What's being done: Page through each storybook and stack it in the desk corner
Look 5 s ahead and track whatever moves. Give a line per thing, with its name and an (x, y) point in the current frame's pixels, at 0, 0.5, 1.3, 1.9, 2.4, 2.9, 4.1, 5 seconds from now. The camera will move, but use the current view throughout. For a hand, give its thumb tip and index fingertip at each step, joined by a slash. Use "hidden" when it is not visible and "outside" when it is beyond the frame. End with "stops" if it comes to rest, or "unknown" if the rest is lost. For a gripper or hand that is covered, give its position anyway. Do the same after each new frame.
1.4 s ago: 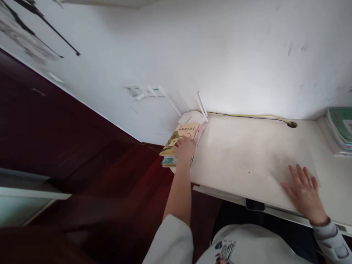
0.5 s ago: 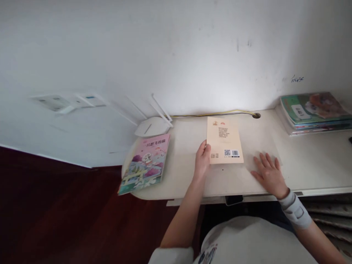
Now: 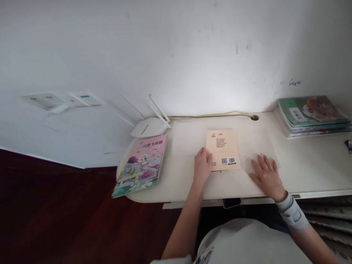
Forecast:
yellow storybook: (223, 150) (224, 150) (227, 148) (228, 150) (229, 149) (230, 151) (232, 153) (239, 150)
left hand: (210, 154)/(209, 149) (234, 157)/(218, 140) (247, 160)/(253, 153) (252, 163)/(259, 154) (253, 165)/(258, 156) (255, 164)/(260, 155) (211, 152)/(207, 142) (206, 156)/(208, 149)
right hand: (252, 173)/(253, 161) (255, 168)/(256, 158) (262, 157)/(264, 148) (264, 156)/(265, 147) (270, 157)/(265, 148) (268, 155)/(264, 146) (239, 170)/(238, 149) (247, 165)/(245, 147)

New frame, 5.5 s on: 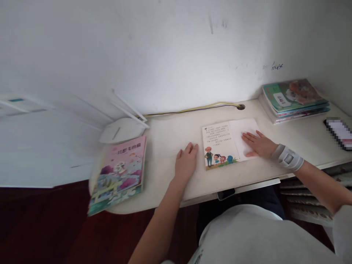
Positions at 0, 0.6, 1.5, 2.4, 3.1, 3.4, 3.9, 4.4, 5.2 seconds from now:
yellow storybook: (231, 143) (231, 144) (231, 143) (232, 141) (233, 141) (234, 141) (228, 140) (235, 136) (248, 140)
left hand: (192, 155)/(197, 146) (200, 155)/(201, 144) (200, 158)/(202, 148) (201, 157)/(203, 149) (200, 158)/(204, 149) (200, 156)/(202, 146) (197, 143)/(198, 143) (212, 128)/(226, 132) (238, 158)/(231, 146)
right hand: (245, 155)/(241, 138) (243, 156)/(242, 141) (227, 169)/(217, 147) (222, 165)/(218, 146) (226, 154)/(224, 139) (269, 121)/(265, 120) (258, 121)/(241, 121) (245, 135)/(232, 136) (229, 143)/(227, 134)

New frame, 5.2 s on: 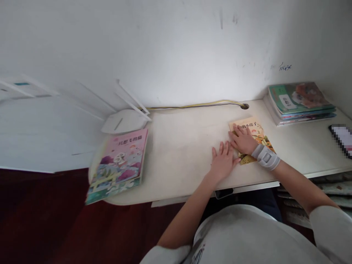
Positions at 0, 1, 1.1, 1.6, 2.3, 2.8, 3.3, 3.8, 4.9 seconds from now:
yellow storybook: (250, 140) (252, 140) (252, 140) (253, 140) (249, 139) (251, 141) (245, 143) (243, 143) (241, 140)
left hand: (239, 158)/(233, 145) (249, 164)/(242, 148) (248, 163)/(242, 147) (247, 163)/(242, 148) (228, 156)/(218, 141) (222, 154)/(213, 142) (225, 156)/(218, 144) (226, 157)/(216, 142) (234, 163)/(230, 146)
right hand: (231, 142)/(229, 133) (261, 137)/(263, 132) (260, 139)/(263, 133) (261, 135)/(263, 132) (225, 145)/(225, 129) (225, 146)/(222, 140) (223, 158)/(220, 142) (234, 169)/(227, 153) (230, 123)/(228, 117)

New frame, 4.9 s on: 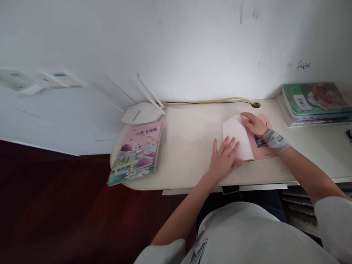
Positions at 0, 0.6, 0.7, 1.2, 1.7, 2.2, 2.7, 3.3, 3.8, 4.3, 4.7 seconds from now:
yellow storybook: (251, 139) (249, 139) (248, 139) (249, 140) (249, 140) (247, 141) (247, 140) (260, 148) (261, 150) (253, 144) (253, 144)
left hand: (243, 161)/(240, 144) (247, 157)/(250, 147) (247, 157)/(250, 147) (246, 157)/(250, 146) (242, 159)/(246, 148) (209, 143)/(199, 135) (202, 139)/(206, 143) (267, 150)/(266, 132) (263, 143)/(260, 125) (242, 132)/(235, 134) (237, 125)/(234, 127)
right hand: (242, 120)/(239, 115) (235, 129)/(233, 119) (234, 129)/(233, 120) (234, 130)/(234, 119) (233, 132)/(233, 120) (231, 133)/(232, 120) (235, 128)/(237, 120) (291, 114)/(273, 120) (269, 154)/(270, 144) (275, 143)/(281, 135) (276, 130)/(278, 132)

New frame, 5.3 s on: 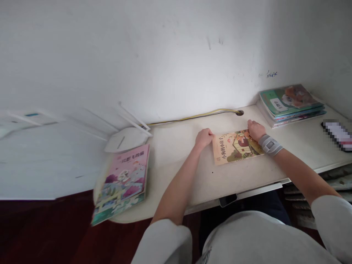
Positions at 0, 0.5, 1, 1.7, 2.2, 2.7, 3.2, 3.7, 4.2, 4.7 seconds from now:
yellow storybook: (238, 147) (234, 144) (235, 143) (233, 143) (232, 145) (231, 143) (229, 141) (231, 145) (234, 148) (233, 148)
left hand: (212, 137)/(212, 138) (209, 136)/(210, 136) (239, 147)/(233, 134) (232, 145)/(229, 134) (214, 135)/(208, 134) (208, 131)/(209, 133) (212, 131)/(211, 135) (212, 135)/(208, 142) (215, 135)/(212, 139) (215, 133)/(213, 140)
right hand: (251, 128)/(249, 125) (247, 126)/(247, 126) (248, 126)/(246, 124) (230, 145)/(230, 133) (238, 135)/(241, 127) (240, 132)/(241, 125) (242, 125)/(241, 125) (245, 129)/(247, 129) stops

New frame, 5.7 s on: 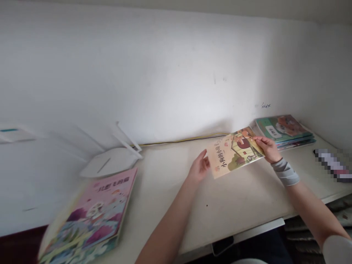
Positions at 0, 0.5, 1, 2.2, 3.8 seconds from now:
yellow storybook: (235, 152) (285, 125) (281, 124) (283, 127) (283, 127)
clear plastic book cover: hidden hidden hidden (213, 162) (218, 171)
left hand: (208, 150)/(213, 150) (218, 156)/(216, 155) (217, 157)/(218, 160) (208, 147)/(216, 142) (226, 176)/(221, 159)
right hand: (256, 140)/(253, 140) (297, 120)/(298, 121) (287, 116)/(286, 119) (249, 160)/(247, 152) (243, 170)/(242, 160)

